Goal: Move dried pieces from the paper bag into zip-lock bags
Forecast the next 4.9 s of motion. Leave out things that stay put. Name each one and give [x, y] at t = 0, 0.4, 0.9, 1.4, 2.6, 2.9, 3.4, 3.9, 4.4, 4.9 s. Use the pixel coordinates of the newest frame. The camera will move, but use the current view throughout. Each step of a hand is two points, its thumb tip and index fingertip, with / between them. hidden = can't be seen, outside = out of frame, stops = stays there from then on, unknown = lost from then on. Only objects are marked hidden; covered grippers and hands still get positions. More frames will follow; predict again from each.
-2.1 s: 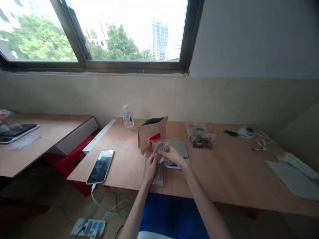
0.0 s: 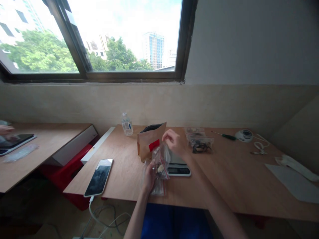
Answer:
clear zip-lock bag: [161, 163] [160, 158] [163, 157] [163, 156] [166, 158] [166, 159] [166, 157] [165, 160] [162, 157] [163, 161]
bunch of dried pieces: hidden hidden hidden [170, 156] [152, 128] [150, 128] hidden hidden hidden hidden
dark dried piece: hidden hidden hidden hidden hidden hidden hidden [161, 166] [170, 157] [155, 127]
left hand: [155, 165]/[160, 159] [160, 168]/[159, 156] [161, 166]/[159, 162] [159, 164]/[159, 163] [160, 165]/[159, 162] [160, 165]/[159, 162] [160, 165]/[160, 161] [159, 166]/[157, 167] [156, 163]/[155, 165] [157, 163]/[156, 164]
right hand: [167, 138]/[164, 141] [162, 159]/[161, 160] [160, 164]/[158, 160] [167, 154]/[165, 152] [155, 131]/[148, 128] [154, 130]/[150, 132] [176, 133]/[172, 133] [166, 161]/[160, 161] [171, 154]/[171, 156] [156, 128]/[152, 126]

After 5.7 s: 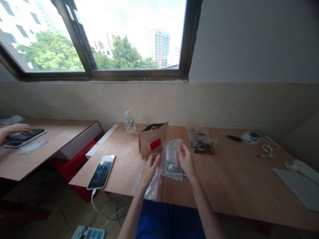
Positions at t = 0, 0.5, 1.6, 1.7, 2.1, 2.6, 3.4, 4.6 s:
clear zip-lock bag: [172, 159] [149, 180] stops
clear zip-lock bag: [205, 146] [205, 146] [207, 158] [204, 161] [186, 173] [172, 166] [176, 159] [156, 157]
left hand: [159, 157]/[162, 157] [146, 159]/[145, 162] [160, 173]/[157, 164] [161, 172]/[157, 163] [174, 167]/[177, 173] [174, 165]/[177, 175] [165, 168]/[167, 162] [159, 164]/[158, 163]
right hand: [178, 146]/[176, 149] [179, 150]/[177, 150] [210, 151]/[208, 152] [207, 155]/[206, 155] [185, 163]/[184, 165] [176, 167]/[176, 172] [184, 149]/[184, 152] [156, 164]/[155, 159]

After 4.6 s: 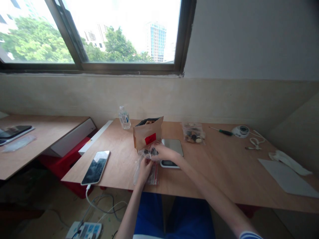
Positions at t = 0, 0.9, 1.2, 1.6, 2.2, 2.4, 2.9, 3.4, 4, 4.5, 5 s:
bunch of dried pieces: hidden [158, 142] [151, 113] [150, 119] [149, 119] [148, 118] hidden hidden hidden hidden hidden
bunch of dried pieces: hidden hidden hidden hidden hidden hidden hidden hidden hidden [158, 154] [162, 148]
left hand: [154, 158]/[153, 157] [151, 157]/[149, 152] [151, 157]/[150, 154] [151, 157]/[151, 154] [151, 157]/[151, 154] [151, 157]/[151, 154] [151, 158]/[151, 154] [151, 158]/[151, 153] [151, 157]/[151, 157] [150, 159]/[148, 157] [145, 156]/[146, 153]
right hand: [151, 158]/[150, 153] [160, 144]/[159, 145] [152, 116]/[149, 117] [149, 119]/[149, 120] [147, 121]/[147, 121] [147, 120]/[146, 119] [146, 125]/[148, 130] [148, 122]/[146, 126] [156, 151]/[152, 151] [152, 158]/[149, 156] [158, 148]/[157, 148]

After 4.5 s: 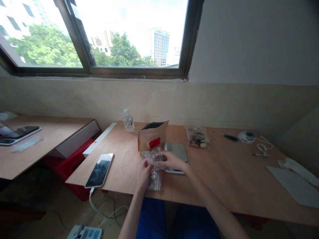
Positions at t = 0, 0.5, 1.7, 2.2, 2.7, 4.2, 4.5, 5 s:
clear zip-lock bag: [153, 158] [154, 158] [154, 157] [155, 158] [158, 155] [149, 153] [149, 151] [150, 154]
bunch of dried pieces: [162, 158] [166, 152] [152, 120] hidden hidden hidden hidden hidden
tan dried slice: hidden hidden hidden hidden hidden [156, 160] [162, 153] [162, 153]
left hand: [154, 162]/[152, 161] [149, 159]/[150, 156] [150, 161]/[150, 159] [150, 159]/[151, 157] [152, 153]/[154, 150] [144, 152]/[143, 151] [142, 152]/[143, 150] [144, 155]/[145, 154]
right hand: [156, 162]/[154, 160] [162, 152]/[161, 152] [150, 119]/[148, 120] [162, 149]/[159, 153] [155, 157]/[153, 155] [156, 161]/[160, 160] [161, 154]/[165, 154] [157, 155]/[162, 156]

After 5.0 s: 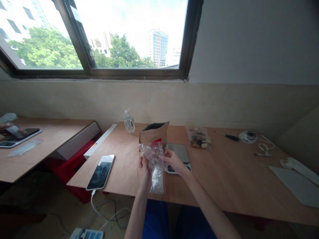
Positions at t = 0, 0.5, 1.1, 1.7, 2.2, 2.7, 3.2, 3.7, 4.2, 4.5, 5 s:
clear zip-lock bag: [152, 155] [156, 162] [156, 163] [159, 160] [159, 170] [153, 173] stops
clear zip-lock bag: [199, 139] [199, 139] [199, 139] [199, 139] [199, 139] [199, 139] [200, 139] [207, 149] [194, 178] [185, 171] [178, 165]
tan dried slice: [163, 154] [165, 123] [153, 125] hidden hidden hidden hidden hidden hidden hidden hidden
left hand: [146, 157]/[146, 155] [147, 160]/[148, 158] [148, 161]/[149, 159] [149, 162]/[149, 158] [148, 159]/[149, 161] [148, 163]/[142, 158] [163, 175]/[161, 162] [162, 166]/[161, 159] [176, 165]/[174, 172] [176, 164]/[175, 169] [174, 165]/[173, 171]
right hand: [159, 156]/[164, 157] [164, 124]/[169, 127] [154, 128]/[151, 127] [165, 142]/[166, 145] [163, 149]/[162, 152] [191, 142]/[188, 139] [196, 144]/[194, 142] [214, 142]/[213, 140] [197, 159]/[195, 157] [183, 163]/[180, 161] [174, 167]/[172, 168]

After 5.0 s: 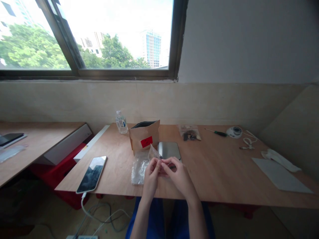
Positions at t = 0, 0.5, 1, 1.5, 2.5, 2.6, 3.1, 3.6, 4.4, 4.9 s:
clear zip-lock bag: [157, 158] [164, 159] [159, 153] [148, 148] [144, 149] [144, 148] [144, 151] [143, 149] [143, 149] hidden
bunch of dried pieces: hidden hidden hidden hidden [154, 148] [154, 147] [156, 147] [149, 119] [144, 125] [140, 128]
left hand: [162, 162]/[162, 167] [160, 163]/[159, 173] [148, 158]/[159, 153] [145, 152]/[147, 147] [144, 153]/[150, 152] [144, 153]/[150, 152] [141, 153]/[149, 150] stops
right hand: [162, 163]/[161, 165] [176, 158]/[178, 162] [172, 148]/[172, 152] [151, 149]/[150, 144] [147, 151]/[145, 146] [147, 150]/[145, 146] [152, 149]/[152, 145] [146, 122]/[147, 119] [138, 129]/[139, 129] [136, 130]/[140, 134]

